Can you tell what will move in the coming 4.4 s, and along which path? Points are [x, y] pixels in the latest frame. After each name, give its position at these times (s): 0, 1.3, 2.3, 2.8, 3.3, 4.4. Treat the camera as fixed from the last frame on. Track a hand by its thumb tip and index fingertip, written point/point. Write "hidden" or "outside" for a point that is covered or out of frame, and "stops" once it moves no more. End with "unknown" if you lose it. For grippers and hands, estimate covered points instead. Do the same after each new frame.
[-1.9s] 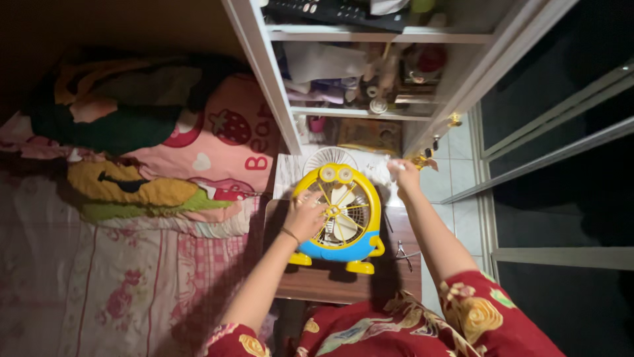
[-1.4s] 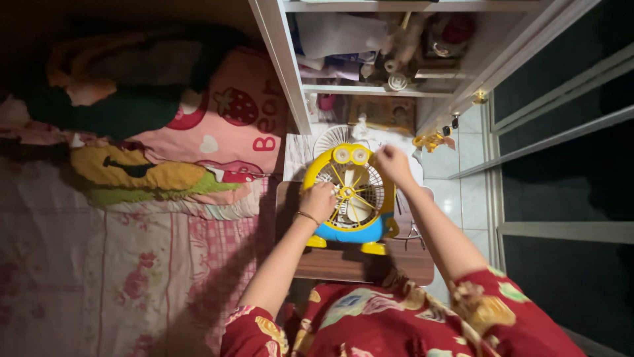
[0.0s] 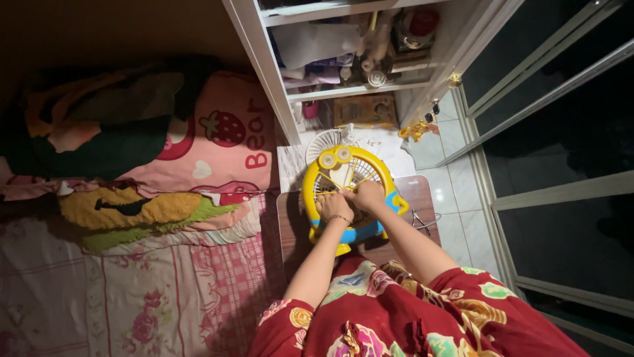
yellow and blue cartoon desk fan: [347, 195] [346, 192] [355, 189] [351, 195] [359, 178] [367, 187]
white three-blade fan propeller: [344, 186] [344, 186] [353, 192] [350, 194] hidden [374, 187]
left hand: [344, 207]/[337, 199] [316, 182]/[302, 174] [321, 174]/[310, 167] [317, 188]/[307, 177] [325, 178]/[320, 164] [337, 205]/[330, 201]
right hand: [339, 192]/[361, 197] [375, 163]/[385, 157] [397, 150]/[383, 164] [375, 189]/[368, 199] [382, 180]/[381, 173] [372, 200]/[368, 186]

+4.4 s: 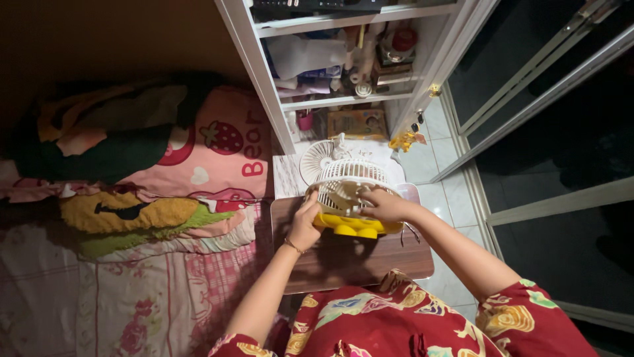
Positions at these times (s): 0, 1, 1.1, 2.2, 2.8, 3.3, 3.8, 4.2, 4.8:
yellow and blue cartoon desk fan: [357, 200] [359, 206] [357, 205] [362, 183] [367, 195] [363, 201] [363, 206] [365, 208] [359, 204]
white three-blade fan propeller: [363, 199] [398, 165] [405, 141] [334, 142] [332, 147] stops
white cleaning tissue: [339, 142] [339, 142] [339, 142] [339, 142] [351, 131] [362, 121] [367, 212] [337, 200] hidden
left hand: [326, 217]/[319, 213] [324, 227]/[323, 219] [324, 229]/[321, 222] [329, 196]/[325, 185] [336, 219]/[328, 192] [331, 226]/[324, 193] [334, 230]/[326, 194] [338, 232]/[329, 195] [335, 226]/[324, 195]
right hand: [361, 212]/[358, 199] [421, 146]/[415, 141] [430, 123]/[424, 116] [349, 149]/[340, 147] [345, 154]/[338, 153] [367, 128]/[372, 122] [388, 214]/[382, 213] [341, 203]/[339, 195] [330, 199]/[329, 194]

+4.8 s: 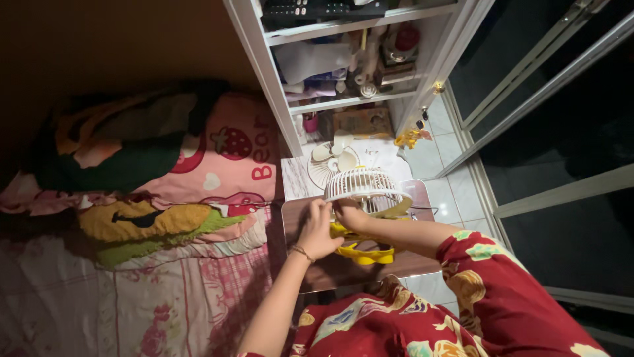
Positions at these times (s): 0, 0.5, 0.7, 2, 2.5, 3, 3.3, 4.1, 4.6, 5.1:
left hand: [341, 236]/[329, 205] [332, 201]/[329, 190] [331, 201]/[328, 192] [335, 223]/[322, 203] [339, 226]/[324, 204] [338, 227]/[324, 206] [338, 227]/[325, 205] [339, 227]/[324, 205] [338, 228]/[324, 206] [331, 229]/[324, 206]
right hand: [335, 207]/[334, 202] [329, 203]/[329, 201] [329, 206]/[330, 204] [334, 230]/[340, 213] [339, 221]/[330, 206] [356, 210]/[352, 208] [375, 213]/[373, 211] [377, 207]/[374, 193] [377, 218]/[372, 205] [353, 239]/[343, 236]

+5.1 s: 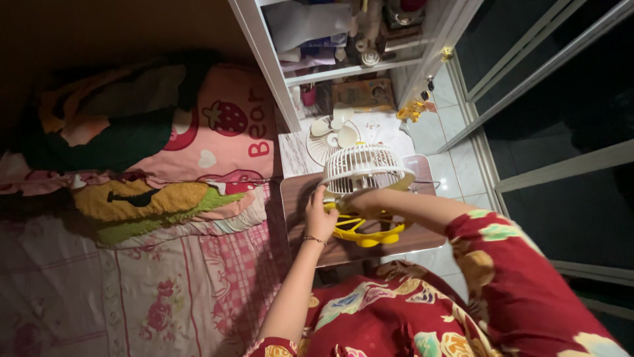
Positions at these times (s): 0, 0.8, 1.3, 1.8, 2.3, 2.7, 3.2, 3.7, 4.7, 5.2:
yellow and blue cartoon desk fan: [367, 194] [365, 195] [360, 183] [355, 176] [355, 176] [349, 171] [351, 172] [326, 149] [306, 159] [306, 159]
white three-blade fan propeller: [335, 127] [335, 127] [335, 127] [335, 127] [335, 127] [324, 113] [297, 113] [266, 111] [323, 141] [336, 147]
white cleaning tissue: hidden hidden [398, 183] [413, 168] [402, 158] [398, 155] hidden hidden [372, 126] [344, 142]
left hand: [332, 207]/[325, 183] [331, 204]/[324, 186] [326, 196]/[324, 192] [300, 180]/[298, 178] [309, 136]/[310, 126] [310, 117]/[309, 117] [277, 131]/[277, 130] [255, 142]/[253, 141] [304, 154]/[268, 142] [343, 159]/[338, 142]
right hand: [354, 216]/[344, 213] [374, 215]/[366, 213] [409, 194]/[410, 188] [427, 157]/[424, 152] [410, 165]/[404, 151] [397, 184]/[388, 144] [388, 182]/[383, 147] [352, 124]/[353, 114] [368, 121]/[375, 109] [357, 160]/[347, 143]

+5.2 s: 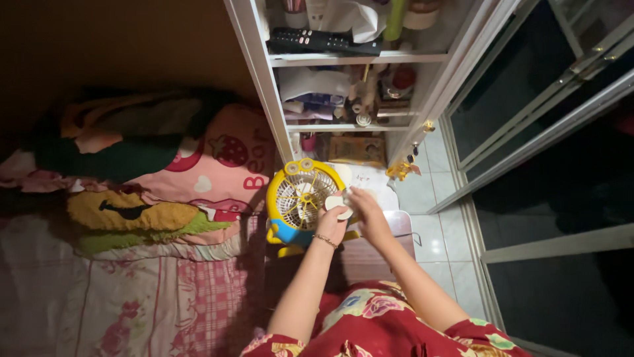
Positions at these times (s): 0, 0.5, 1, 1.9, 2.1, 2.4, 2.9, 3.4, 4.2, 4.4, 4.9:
white three-blade fan propeller: [342, 196] [354, 206] [341, 198] [353, 205] [353, 206] [351, 203] [351, 206] [349, 199] [348, 202] [351, 201] [348, 194]
white cleaning tissue: [349, 193] [360, 196] [351, 187] [373, 185] [362, 195] [381, 182] [391, 178] [389, 183] [387, 191] [370, 185] [363, 206]
left hand: [346, 209]/[342, 192] [324, 194]/[348, 195] [344, 202]/[345, 191] [356, 207]/[356, 198] [359, 206]/[358, 200] [355, 204]/[356, 198] [350, 199]/[355, 197] [349, 194]/[354, 190] [347, 197]/[353, 196] [338, 192]/[354, 191] [339, 189]/[356, 187]
right hand: [360, 211]/[352, 195] [363, 193]/[364, 189] [355, 200]/[351, 188] [371, 192]/[372, 183] [366, 200]/[365, 193] [386, 181]/[390, 176] [386, 192]/[387, 185] [386, 198]/[385, 190] [387, 199]/[385, 191] [379, 193]/[379, 185] [365, 223]/[363, 212]

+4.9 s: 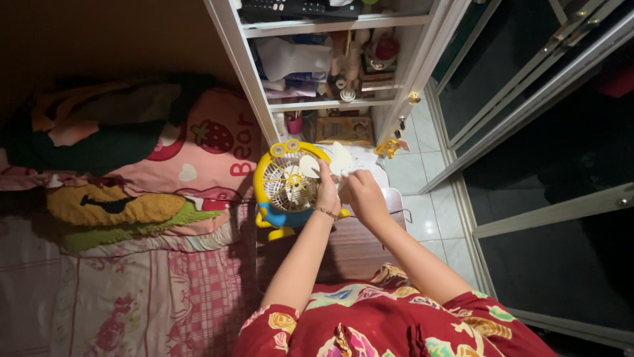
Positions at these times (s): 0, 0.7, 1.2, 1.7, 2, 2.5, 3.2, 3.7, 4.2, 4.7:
white three-blade fan propeller: [330, 167] [327, 170] [322, 168] [312, 162] [314, 161] [322, 167] [342, 191] [345, 193] [342, 184] [334, 182]
white cleaning tissue: [344, 175] [340, 180] [335, 176] [349, 174] [340, 179] [351, 166] [334, 173] [341, 161] [340, 152] [346, 170]
left hand: [320, 162]/[338, 159] [323, 164]/[335, 158] [315, 163]/[328, 155] [302, 158]/[317, 148] [302, 159]/[320, 149] [323, 168]/[333, 163] [338, 196]/[341, 189] [344, 197]/[346, 192] [342, 190]/[342, 181] [339, 197]/[338, 184]
right hand: [347, 192]/[344, 181] [344, 181]/[344, 175] [339, 176]/[339, 170] [354, 180]/[352, 174] [346, 182]/[342, 176] [360, 166]/[358, 159] [349, 185]/[342, 181] [345, 176]/[340, 160] [350, 164]/[347, 155] [353, 173]/[351, 171]

